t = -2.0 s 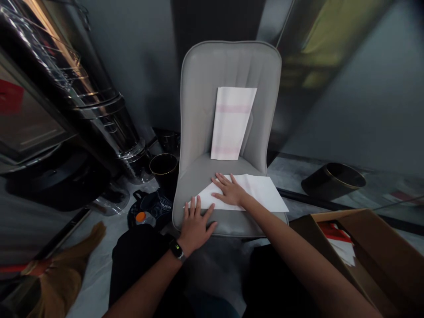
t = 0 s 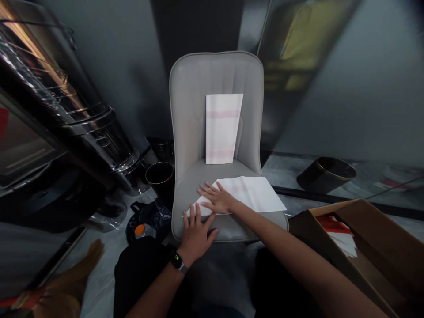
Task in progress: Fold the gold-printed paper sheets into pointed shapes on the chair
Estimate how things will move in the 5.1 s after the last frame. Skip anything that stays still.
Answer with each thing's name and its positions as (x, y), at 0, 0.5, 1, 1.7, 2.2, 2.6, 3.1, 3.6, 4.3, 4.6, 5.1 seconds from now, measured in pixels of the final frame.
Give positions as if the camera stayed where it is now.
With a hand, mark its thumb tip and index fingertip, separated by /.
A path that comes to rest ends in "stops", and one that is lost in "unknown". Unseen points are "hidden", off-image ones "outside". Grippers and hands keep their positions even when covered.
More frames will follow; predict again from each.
white paper sheet with gold and orange print: (240, 195) (239, 196) (240, 195) (231, 196) (229, 197) (231, 202) (233, 205) (233, 199) (228, 197) (226, 194) (229, 191)
left hand: (214, 230)/(214, 213) (207, 219)/(207, 204) (204, 208)/(207, 208) (190, 193)/(186, 197) (186, 190)/(186, 195) (196, 228)/(186, 215) (193, 213)/(192, 215) (191, 202)/(189, 203) (188, 221)/(195, 206) (187, 216)/(191, 209) (195, 213)/(198, 202)
right hand: (201, 204)/(197, 191) (215, 183)/(219, 169) (235, 194)/(234, 189) (217, 209)/(213, 204) (204, 212)/(201, 196) (207, 212)/(205, 201) (215, 194)/(212, 185) (217, 181)/(217, 177) (229, 217)/(223, 213) (216, 221)/(216, 225) (217, 200)/(215, 195)

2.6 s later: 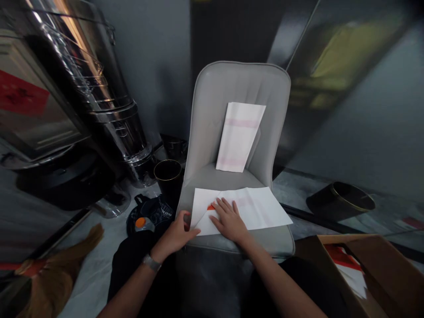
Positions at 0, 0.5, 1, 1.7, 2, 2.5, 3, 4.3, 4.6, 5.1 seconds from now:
white paper sheet with gold and orange print: (238, 210) (241, 213) (241, 207) (236, 204) (235, 201) (238, 199) (239, 199) (241, 199) (243, 200) (238, 200)
left hand: (199, 230)/(191, 215) (200, 214)/(197, 216) (199, 203)/(196, 204) (192, 222)/(201, 207) (192, 216)/(197, 210) (201, 215)/(205, 205) (203, 223)/(203, 204) (202, 219)/(209, 206) (195, 212)/(192, 195) (225, 228)/(222, 209)
right hand: (213, 216)/(211, 204) (222, 200)/(220, 190) (227, 186)/(228, 182) (234, 225)/(228, 219) (221, 227)/(220, 231) (223, 205)/(222, 201) (207, 224)/(209, 205) (221, 242)/(229, 213) (224, 246)/(232, 218) (237, 226)/(241, 207)

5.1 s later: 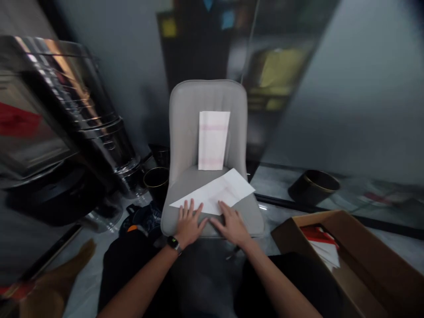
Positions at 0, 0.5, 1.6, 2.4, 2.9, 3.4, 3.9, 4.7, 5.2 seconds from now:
white paper sheet with gold and orange print: (217, 193) (218, 190) (218, 203) stops
left hand: (207, 218)/(204, 203) (197, 211)/(196, 198) (239, 231)/(233, 219) (229, 202)/(233, 192) (229, 203)/(229, 193) (224, 198)/(224, 188) (228, 199)/(228, 190) stops
right hand: (215, 215)/(220, 199) (254, 191)/(256, 193) (255, 227)/(252, 231) (231, 208)/(229, 196) (239, 203)/(242, 191) (233, 203)/(236, 189) stops

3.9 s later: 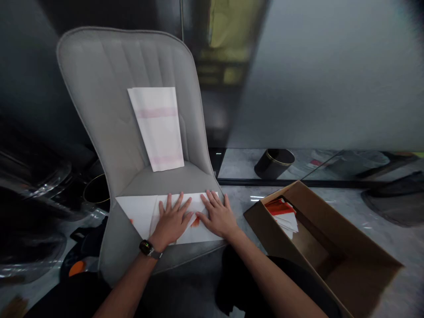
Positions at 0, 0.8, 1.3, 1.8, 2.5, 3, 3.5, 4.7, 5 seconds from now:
white paper sheet with gold and orange print: (176, 217) (178, 220) (177, 219) (179, 218) (179, 220) (179, 223) (177, 227) (161, 205) (169, 211)
left hand: (191, 213)/(191, 199) (192, 217)/(188, 200) (193, 216)/(189, 199) (186, 213)/(190, 200) (194, 256)/(194, 232) (130, 239)/(141, 228) (133, 223)/(145, 214) (123, 182)/(131, 186) (139, 233)/(138, 215)
right hand: (197, 213)/(200, 195) (195, 217)/(199, 196) (196, 216)/(196, 198) (177, 265)/(181, 226) (226, 233)/(209, 208) (222, 207)/(206, 207) (223, 209)/(204, 200) (200, 199)/(203, 203) (205, 203)/(209, 203)

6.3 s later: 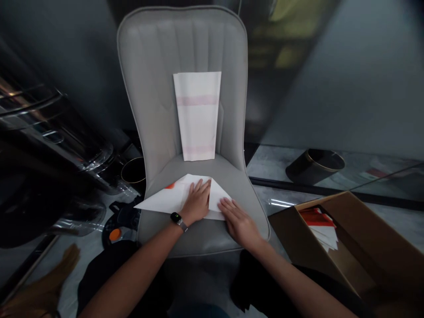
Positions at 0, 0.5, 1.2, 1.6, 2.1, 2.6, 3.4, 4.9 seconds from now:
left hand: (208, 196)/(214, 185) (205, 204)/(216, 195) (208, 203)/(215, 192) (211, 205)/(217, 194) (212, 205)/(218, 193) (211, 207)/(217, 195) (213, 212)/(213, 195) (159, 209)/(160, 201)
right hand: (229, 214)/(217, 203) (221, 222)/(210, 212) (220, 225)/(210, 213) (219, 225)/(210, 214) (214, 231)/(218, 205) (223, 240)/(234, 206) (201, 197)/(202, 179) (232, 216)/(232, 209)

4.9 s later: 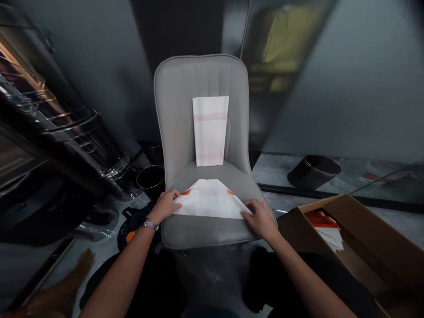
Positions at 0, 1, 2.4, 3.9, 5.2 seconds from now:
white paper sheet with gold and orange print: (208, 200) (210, 197) (231, 200) (224, 212) (221, 204)
left hand: (180, 206)/(180, 199) (184, 196)/(179, 196) (219, 202)/(215, 188) (207, 253)/(207, 217) (201, 197)/(205, 202)
right hand: (243, 211)/(242, 206) (247, 207)/(249, 210) (242, 226)/(242, 210) (236, 183)/(234, 187) (255, 221)/(251, 224)

